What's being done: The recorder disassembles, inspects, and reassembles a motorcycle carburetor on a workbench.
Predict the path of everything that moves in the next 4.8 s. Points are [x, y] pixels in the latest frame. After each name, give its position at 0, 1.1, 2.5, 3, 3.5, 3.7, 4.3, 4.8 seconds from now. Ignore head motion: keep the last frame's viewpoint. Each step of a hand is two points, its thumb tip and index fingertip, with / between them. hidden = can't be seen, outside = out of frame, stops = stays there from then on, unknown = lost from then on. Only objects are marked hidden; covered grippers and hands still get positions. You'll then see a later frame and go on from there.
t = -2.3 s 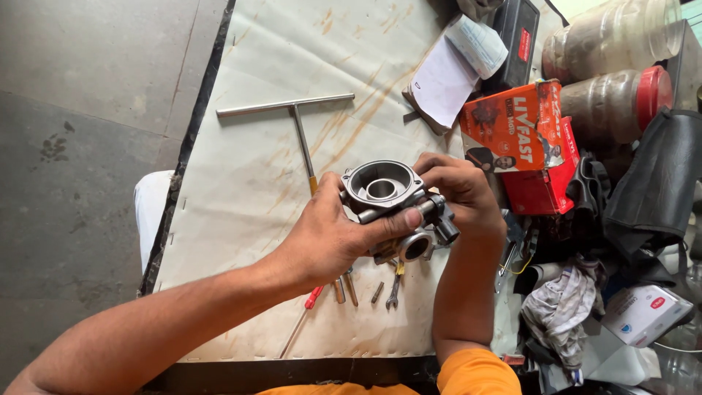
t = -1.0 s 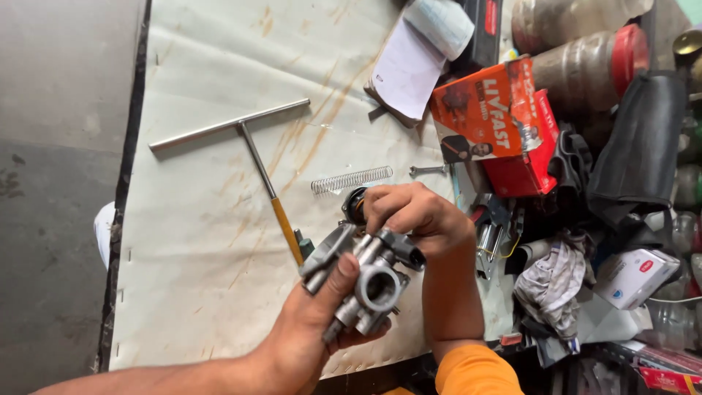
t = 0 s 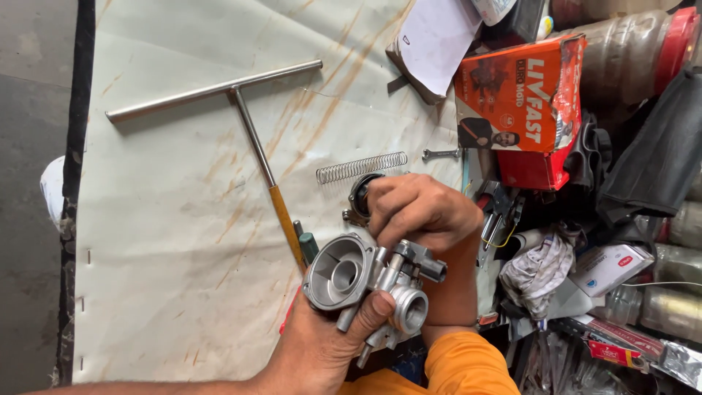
grey metal carburetor body: [367, 287] outside outside outside [362, 341] [345, 359] outside [355, 368]
thin blue wire with stripped copper ends: hidden [495, 277] [482, 276] [480, 276] [480, 261] [453, 245] [449, 245] [503, 222]
left hand: [389, 296]/[379, 272] outside [392, 387]/outside [389, 376]/outside [346, 329]/[303, 322] [317, 333]/[266, 332] [320, 362]/[264, 352] [349, 342]/[303, 332]
right hand: [392, 263]/[384, 251] [527, 211]/[534, 211] [470, 209]/[477, 213] [468, 209]/[472, 212] [475, 216]/[480, 211] [471, 241]/[484, 228] [462, 243]/[471, 231] [482, 254]/[508, 244]

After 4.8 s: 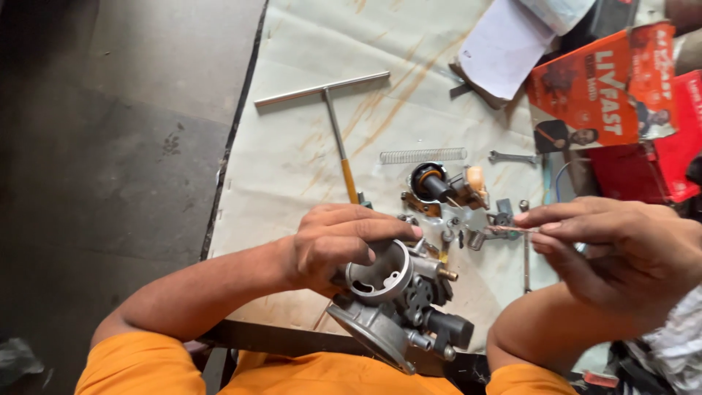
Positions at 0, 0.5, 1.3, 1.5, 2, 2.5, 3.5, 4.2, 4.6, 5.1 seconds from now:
grey metal carburetor body: [395, 298] [399, 286] [407, 277] [408, 275] [412, 259] [417, 253] [415, 314] [359, 302] [360, 295] [396, 277]
thin blue wire with stripped copper ends: [557, 195] [535, 217] [536, 229] [538, 228] [535, 219] [543, 245] [542, 256] [516, 276] [510, 277] [499, 278]
left hand: [393, 278]/[356, 256] [403, 286]/[388, 235] [411, 277]/[396, 226] [411, 280]/[396, 224] [407, 281]/[398, 219] [417, 283]/[434, 268] [401, 280]/[408, 263] [363, 298]/[369, 228] [352, 339]/[383, 216] [376, 300]/[414, 236]
right hand: [538, 231]/[561, 215] [504, 270]/[520, 260] [452, 279]/[460, 271] [455, 282]/[458, 271] [462, 272]/[460, 256] [570, 220]/[592, 209] [526, 295]/[548, 280] [558, 289]/[572, 290] unknown

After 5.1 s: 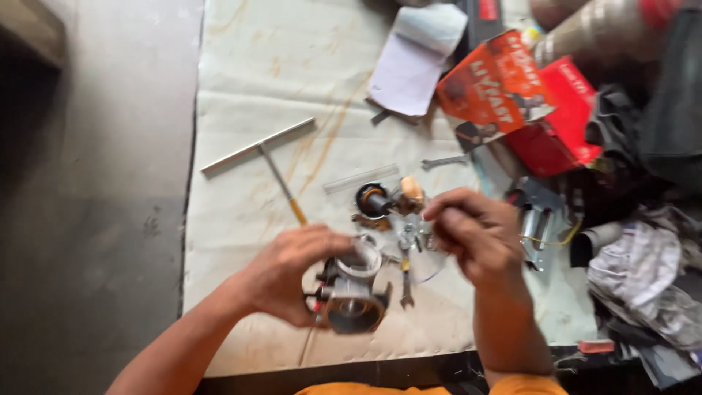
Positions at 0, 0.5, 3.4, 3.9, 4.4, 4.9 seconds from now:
grey metal carburetor body: [353, 287] [364, 322] hidden [347, 353] stops
thin blue wire with stripped copper ends: [441, 267] hidden hidden hidden [476, 294] [454, 253]
left hand: [338, 313]/[355, 246] [336, 350]/[373, 291] [356, 278]/[359, 275] [393, 264]/[392, 258] [423, 229]/[428, 221] [415, 263]/[419, 259]
right hand: [456, 215]/[434, 212] [459, 207]/[452, 202] [388, 301]/[398, 294] [416, 271]/[418, 267] [456, 227]/[442, 231] [455, 223]/[461, 222]

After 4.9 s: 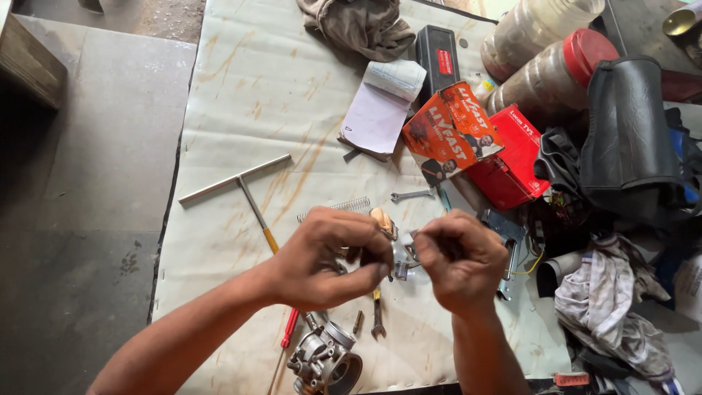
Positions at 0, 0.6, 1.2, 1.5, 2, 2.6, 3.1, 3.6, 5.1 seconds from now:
thin blue wire with stripped copper ends: [415, 263] [420, 297] [384, 246] [386, 333] [389, 321] [388, 248] [405, 287] [385, 248] [370, 243]
left hand: [381, 270]/[384, 267] [370, 272]/[389, 253] [372, 254]/[375, 244] [373, 252]/[374, 238] [372, 242]/[378, 227] [377, 245]/[371, 237] [378, 248]/[371, 233] [370, 238]/[372, 252] [368, 253]/[363, 244]
right hand: [416, 240]/[422, 240] [404, 261]/[410, 251] [383, 254]/[391, 246] [397, 236]/[387, 237] [402, 228]/[389, 230] [392, 244]/[406, 238] [409, 234]/[428, 225] [388, 265]/[394, 244] [373, 245]/[378, 235]

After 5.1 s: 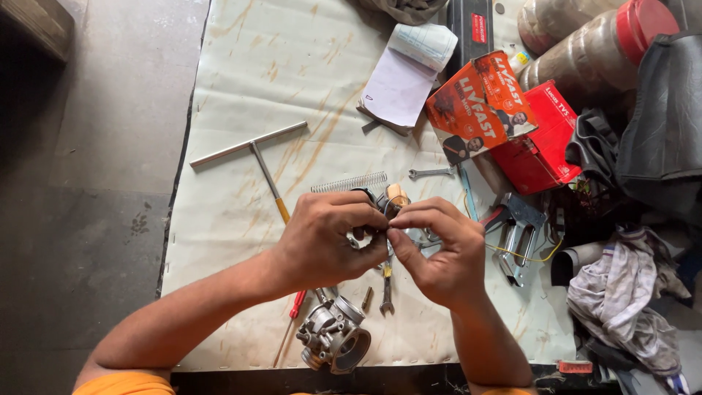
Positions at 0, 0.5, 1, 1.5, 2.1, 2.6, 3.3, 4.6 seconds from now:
thin blue wire with stripped copper ends: [389, 228] [378, 263] [378, 240] [395, 217] [390, 206] [405, 246] [395, 266] [397, 256]
left hand: [386, 239]/[382, 229] [375, 220]/[366, 221] [377, 218]/[373, 218] [392, 231]/[393, 212] [384, 212]/[383, 205] [377, 201]/[379, 204] [390, 234]/[388, 223] [387, 240]/[387, 225]
right hand: [391, 231]/[398, 221] [399, 210]/[391, 213] [389, 216]/[386, 212] [415, 212]/[410, 212] [416, 203]/[400, 198] [431, 192]/[428, 202] [405, 216]/[402, 228] [395, 230]/[392, 225]

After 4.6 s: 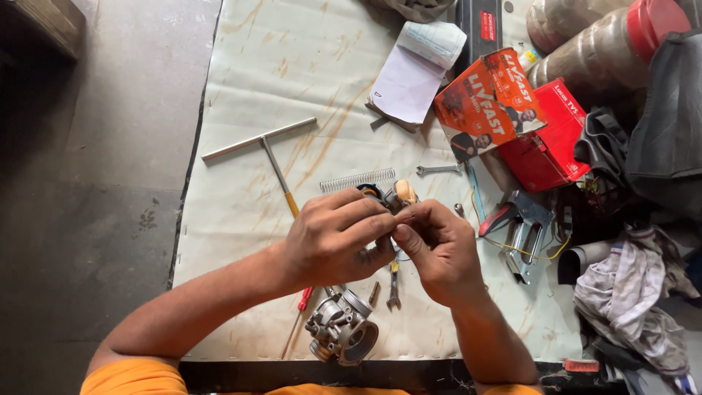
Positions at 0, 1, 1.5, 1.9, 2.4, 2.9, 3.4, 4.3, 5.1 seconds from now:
grey metal carburetor body: [341, 326] [341, 326] [341, 326] [341, 321] [351, 355] [337, 279] [336, 299] [341, 306] [343, 311]
thin blue wire with stripped copper ends: [401, 255] [402, 247] [430, 306] [419, 301] [403, 272] [412, 287] [405, 289] [399, 250] [416, 237]
left hand: [392, 239]/[391, 224] [392, 257]/[394, 234] [350, 347]/[338, 277] [353, 351]/[334, 272] [345, 394]/[365, 305] [319, 292]/[343, 263] [309, 331]/[345, 247] [298, 270]/[352, 277] [314, 284]/[349, 289]
right hand: [400, 229]/[397, 224] [405, 244]/[417, 241] [443, 313]/[448, 309] [405, 307]/[416, 303] [395, 292]/[403, 288] [422, 298]/[431, 292] [397, 307]/[408, 298] [374, 305]/[370, 291] [395, 309]/[373, 294]

